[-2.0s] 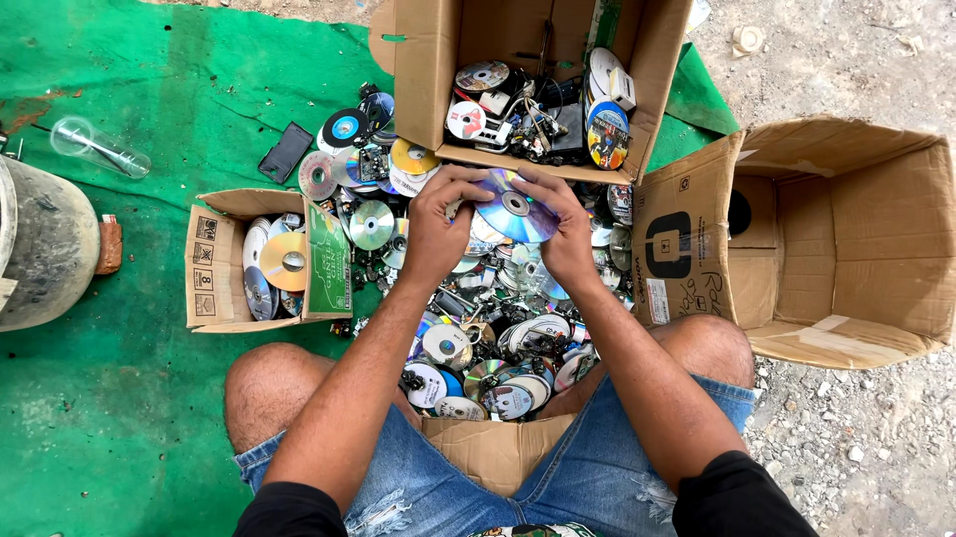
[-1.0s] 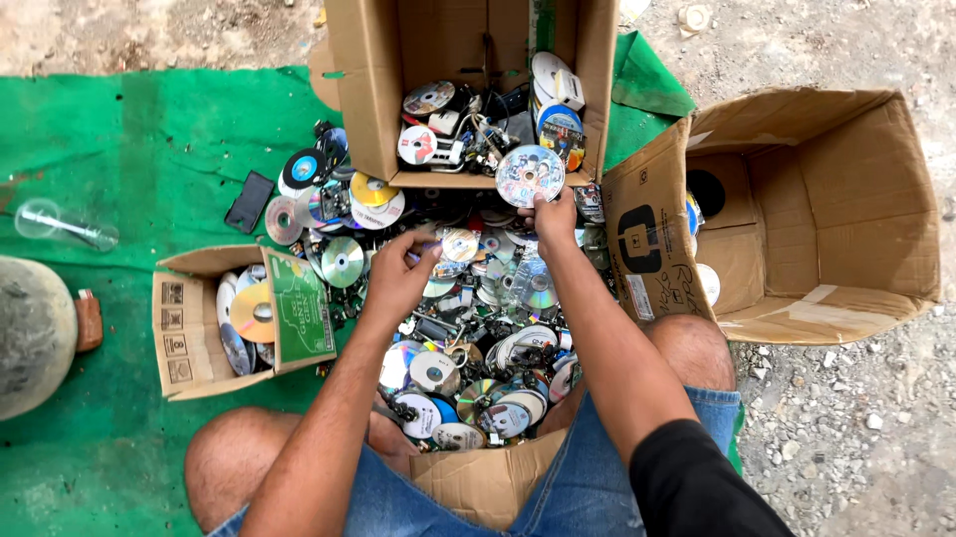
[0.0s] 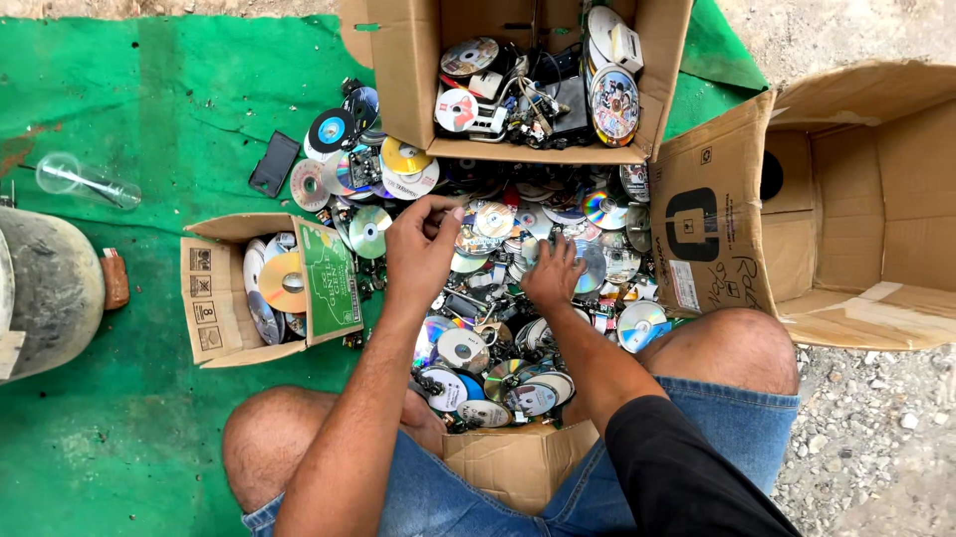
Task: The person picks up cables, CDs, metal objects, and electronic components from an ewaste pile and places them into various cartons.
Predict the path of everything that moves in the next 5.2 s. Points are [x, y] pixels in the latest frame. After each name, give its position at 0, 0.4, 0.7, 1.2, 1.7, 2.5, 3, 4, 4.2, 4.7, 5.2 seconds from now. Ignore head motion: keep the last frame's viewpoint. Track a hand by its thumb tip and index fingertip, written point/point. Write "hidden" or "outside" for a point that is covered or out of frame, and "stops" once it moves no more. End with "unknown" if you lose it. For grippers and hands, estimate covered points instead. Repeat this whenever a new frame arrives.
green and yellow printed disc: [485, 225] [485, 225] [487, 228] [482, 253] [507, 234] [543, 230] [553, 216] [889, 169] [837, 198] [805, 216] hidden
left hand: [457, 212]/[461, 207] [458, 208]/[463, 206] [458, 213]/[463, 210] [451, 203]/[457, 202] [473, 224]/[479, 200] [481, 221]/[496, 209] [505, 231]/[500, 232] [509, 283]/[503, 268] [504, 295]/[501, 285] [498, 292]/[498, 283] [479, 232]/[479, 214]
right hand: [533, 271]/[542, 243] [523, 280]/[541, 250] [485, 260]/[502, 247] [497, 256]/[506, 252] [556, 233]/[555, 207] [569, 191]/[566, 206] [569, 180]/[573, 155] [856, 175]/[858, 164] [807, 201]/[813, 193] [778, 223]/[781, 216] [743, 145]/[745, 141]

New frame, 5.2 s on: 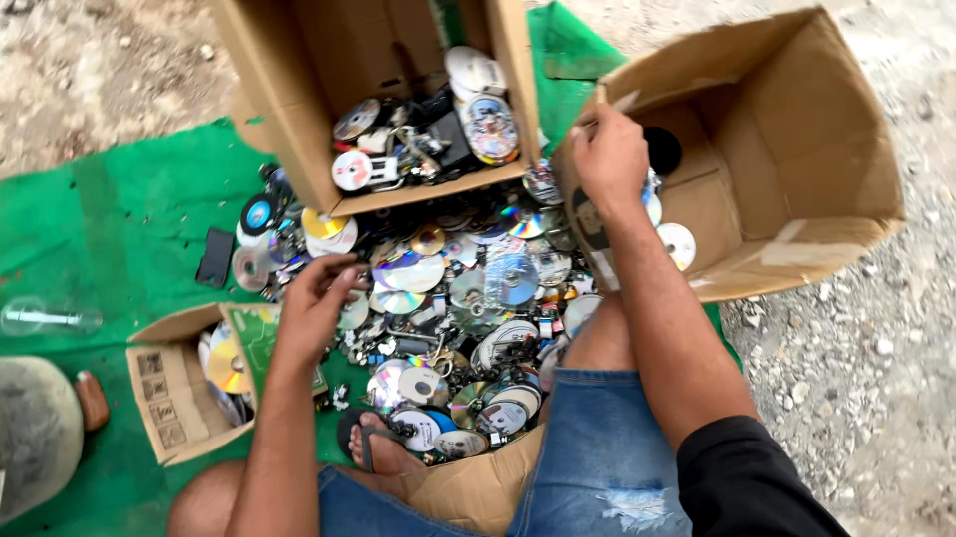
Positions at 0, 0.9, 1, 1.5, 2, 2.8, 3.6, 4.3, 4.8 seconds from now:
white disc with faint print: [414, 272] [416, 265] [409, 268] [381, 241] [353, 248] [367, 265] [141, 316] [209, 347] [225, 350]
left hand: [353, 272]/[355, 256] [274, 261]/[284, 257] [275, 258]/[287, 255] [346, 271]/[344, 240] [326, 279]/[325, 256] [331, 274]/[336, 271] [131, 336]/[131, 325] [195, 361]/[197, 351] [94, 336]/[68, 330]
right hand: [580, 131]/[582, 127] [425, 269]/[446, 262] [428, 269]/[441, 264] [428, 247]/[438, 221] [396, 251]/[405, 223] [391, 231]/[394, 225] [395, 238]/[390, 224] [390, 298]/[384, 278] [412, 314]/[406, 302]

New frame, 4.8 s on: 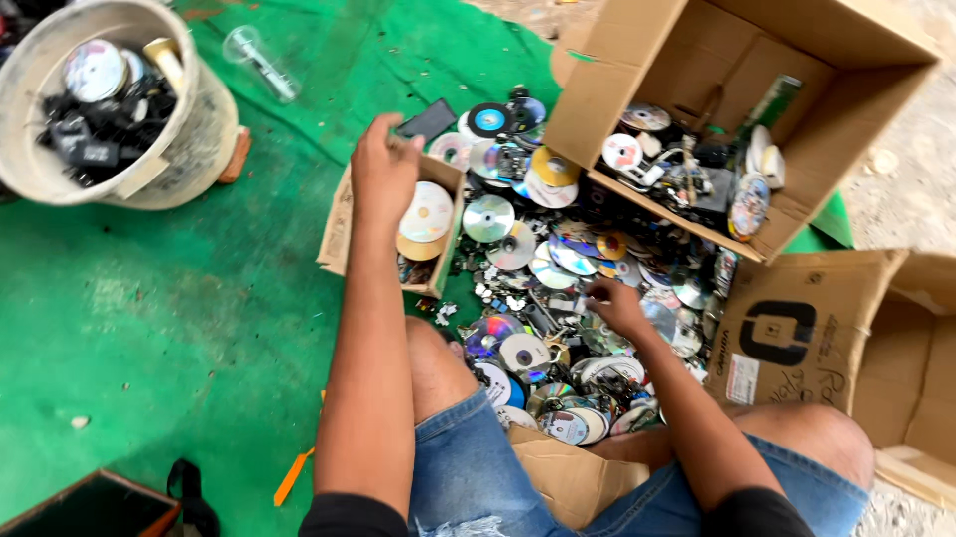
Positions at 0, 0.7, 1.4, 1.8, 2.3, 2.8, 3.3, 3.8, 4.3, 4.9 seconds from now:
light blue printed disc: [554, 265] [560, 268] [572, 263] [705, 257] [705, 244] [739, 264] [747, 246] [936, 239] [847, 353] [850, 348]
left hand: [419, 140]/[400, 118] [613, 229]/[611, 202] [607, 233]/[603, 204] [678, 251]/[676, 225] [680, 235]/[679, 216] [693, 240]/[732, 261] [712, 247]/[708, 241] [636, 226]/[637, 221] [597, 260]/[587, 256] [604, 264]/[598, 261]
right hand: [585, 305]/[585, 291] [579, 278]/[573, 262] [570, 275]/[588, 270] [762, 268]/[711, 252] [724, 281]/[730, 266] [753, 270]/[758, 276] [758, 266]/[759, 256] [925, 275]/[923, 275] [831, 371]/[840, 366] [868, 346]/[883, 345]

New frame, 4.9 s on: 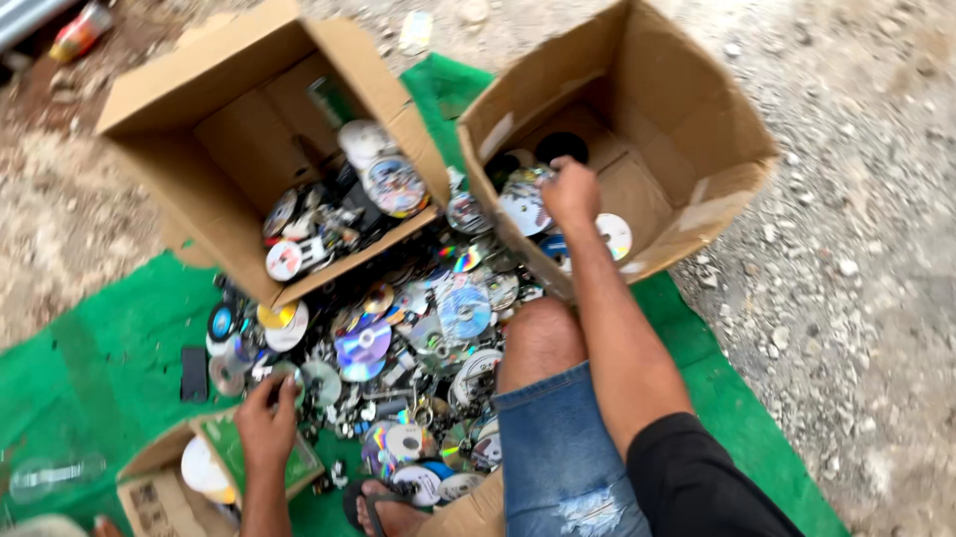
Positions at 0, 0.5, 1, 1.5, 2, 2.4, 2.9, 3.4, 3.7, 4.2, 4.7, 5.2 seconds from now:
white DVD-R with red writing: [363, 343] [363, 343] [363, 343] [369, 337] [371, 344] [271, 344] [263, 358] [257, 355] [247, 383] [251, 352] [248, 343] [341, 269]
left hand: [290, 382]/[292, 379] [217, 362]/[225, 355] [212, 363]/[216, 357] [247, 355]/[250, 347] [245, 353]/[249, 347] [267, 359]/[257, 338] [248, 380]/[249, 376] [244, 371]/[245, 362] [235, 383]/[232, 382] [251, 365]/[256, 368] [246, 360]/[261, 361] [277, 363]/[281, 362]
right hand: [539, 182]/[552, 165] [402, 282]/[399, 275] [379, 350]/[359, 335] [386, 343]/[380, 338] [390, 366]/[376, 337] [320, 345]/[272, 337] [319, 339]/[301, 335] [310, 337]/[295, 339] [275, 355]/[264, 352] [296, 335]/[293, 336] [294, 330]/[292, 328] [371, 271]/[378, 261]

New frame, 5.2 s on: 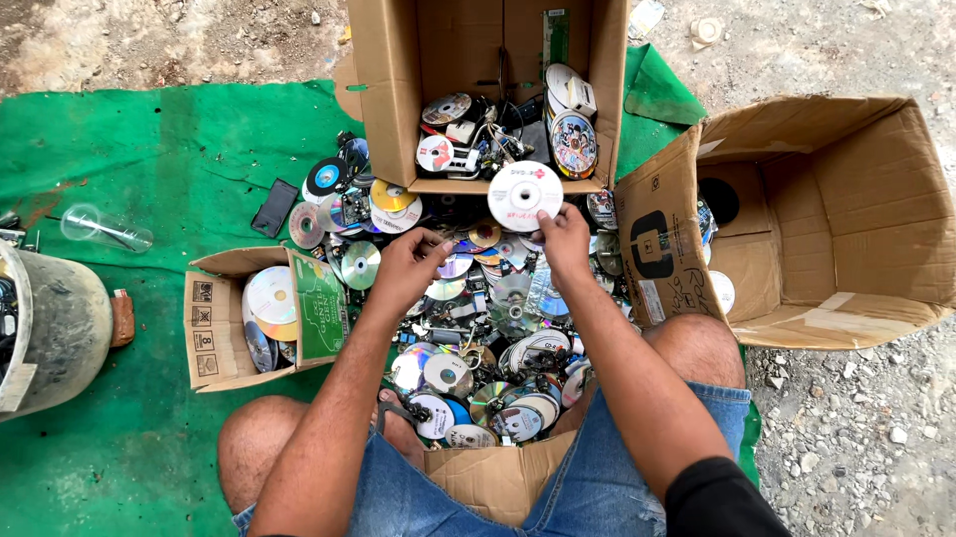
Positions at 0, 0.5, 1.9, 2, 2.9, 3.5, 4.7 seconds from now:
white DVD-R with red writing: [524, 195] [576, 140] stops
white DVD-R with green mark: [453, 261] [453, 261] [495, 243] [494, 257] [471, 227] [480, 227] [710, 225]
left hand: [448, 245]/[444, 246] [437, 236]/[435, 239] [461, 264]/[464, 225] [461, 253]/[464, 246] [428, 218]/[434, 218] [441, 233]/[447, 225] [453, 286]/[454, 275]
right hand: [541, 212]/[546, 206] [564, 166]/[582, 171] [524, 267]/[531, 254] [525, 266]/[529, 263] [515, 224]/[506, 243] [513, 226]/[502, 216] [733, 240]/[740, 223]

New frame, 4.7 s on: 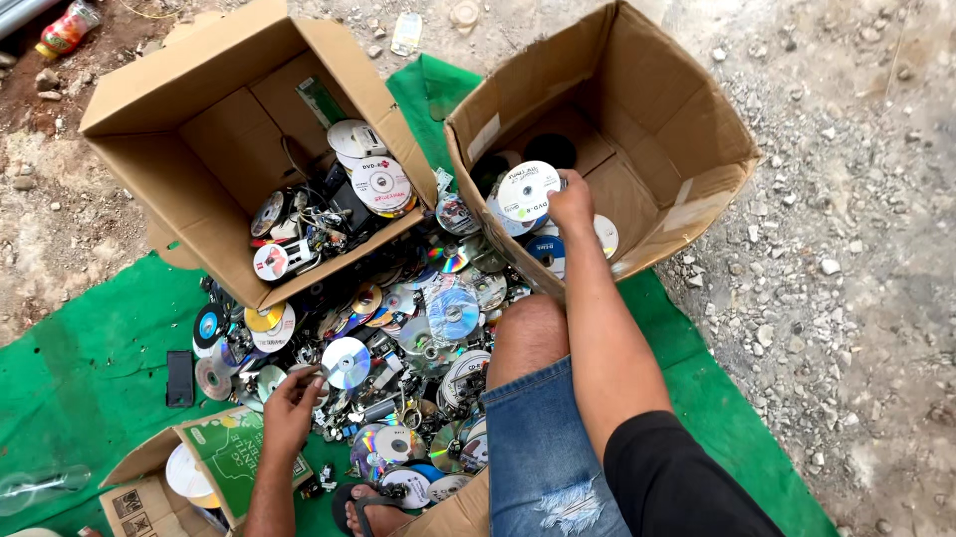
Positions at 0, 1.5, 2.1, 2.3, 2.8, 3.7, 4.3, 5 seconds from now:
short white cable: hidden hidden hidden [383, 282] [252, 363] [265, 349] [272, 233] hidden
left hand: [319, 382]/[320, 368] [276, 359]/[278, 345] [268, 356]/[270, 343] [263, 358]/[262, 346] [229, 387]/[244, 383] [255, 363]/[251, 350] [209, 366]/[211, 356] [228, 348]/[235, 339]
right hand: [554, 194]/[553, 175] [476, 248]/[489, 259] [457, 268]/[463, 275] [396, 282]/[400, 287] [291, 364]/[282, 354] [288, 349]/[276, 343] [292, 238]/[298, 235] [447, 385]/[438, 374]

